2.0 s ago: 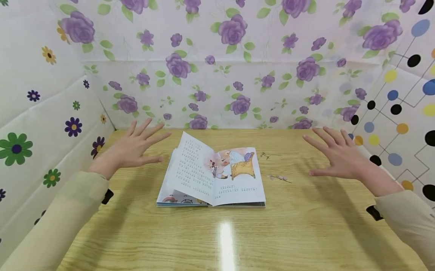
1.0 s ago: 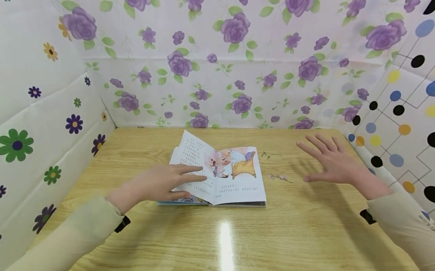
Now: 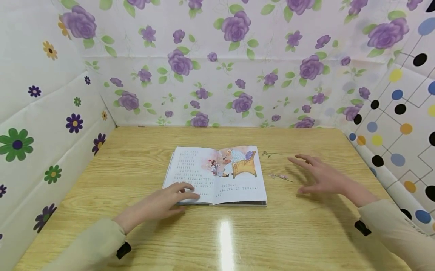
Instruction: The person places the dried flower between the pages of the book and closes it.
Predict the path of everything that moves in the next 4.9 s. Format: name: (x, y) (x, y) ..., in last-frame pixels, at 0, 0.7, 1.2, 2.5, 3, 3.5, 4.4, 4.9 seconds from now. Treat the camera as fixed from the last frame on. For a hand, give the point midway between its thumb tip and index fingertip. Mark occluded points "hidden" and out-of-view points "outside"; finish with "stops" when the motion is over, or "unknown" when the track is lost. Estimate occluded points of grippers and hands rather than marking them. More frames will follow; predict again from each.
pink dried flower: (281, 177) (281, 177) (281, 177) (281, 176) (282, 177) (283, 167) (247, 144) (230, 149)
right hand: (289, 174) (288, 180) (287, 179) (287, 177) (287, 177) (287, 169) (255, 145) (236, 150)

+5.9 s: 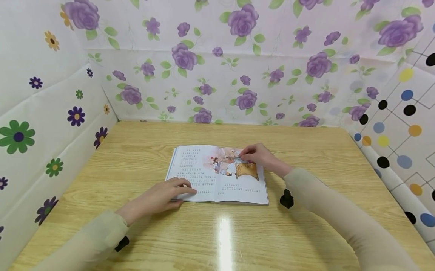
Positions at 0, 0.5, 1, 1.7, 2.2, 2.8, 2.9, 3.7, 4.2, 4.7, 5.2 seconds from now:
right hand: (238, 156) (236, 158) (234, 159) (232, 160) (232, 160) (234, 157) (237, 154) (251, 145) (253, 144) (247, 136) (229, 123)

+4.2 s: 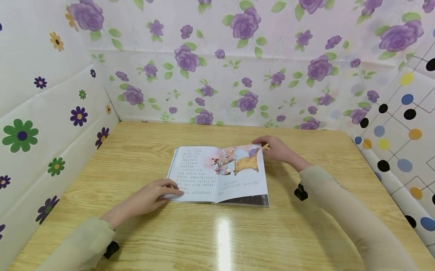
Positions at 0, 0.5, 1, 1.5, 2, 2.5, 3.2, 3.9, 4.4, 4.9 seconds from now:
left hand: (175, 195) (175, 195) (173, 195) (171, 193) (170, 192) (168, 191) (166, 188) (169, 190) stops
right hand: (254, 146) (248, 137) (230, 124) (207, 122) (187, 129) (181, 138) (180, 146) (180, 149) (179, 148) (180, 144)

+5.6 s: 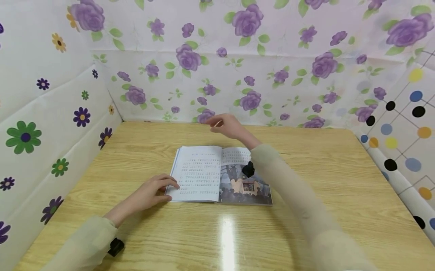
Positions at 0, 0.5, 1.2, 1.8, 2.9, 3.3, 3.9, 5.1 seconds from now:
right hand: (206, 127) (237, 125) (270, 139) (281, 150) stops

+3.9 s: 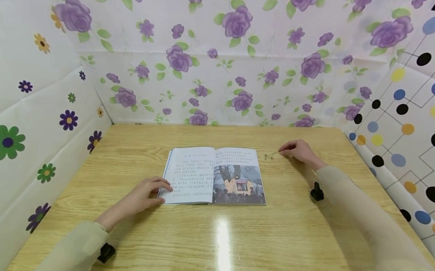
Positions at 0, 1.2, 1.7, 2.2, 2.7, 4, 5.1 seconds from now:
green dried sprig: (270, 156) (270, 158) (268, 152) (249, 153) (234, 159) (224, 170) (223, 171)
right hand: (275, 151) (276, 151) (273, 147) (256, 147) (241, 152) (227, 163) (227, 163)

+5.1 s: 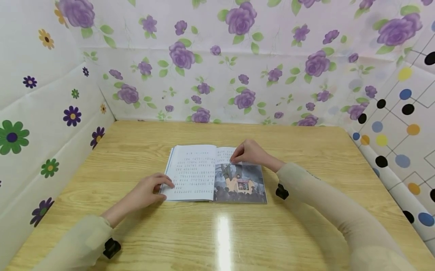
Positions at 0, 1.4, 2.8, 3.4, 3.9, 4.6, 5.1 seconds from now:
illustrated children's book: (215, 173) (215, 173) (214, 170) (217, 168) (225, 167) (235, 168) (237, 170)
left hand: (169, 192) (168, 184) (168, 163) (184, 140) (202, 132) (237, 130) (252, 141)
right hand: (229, 161) (256, 180) stops

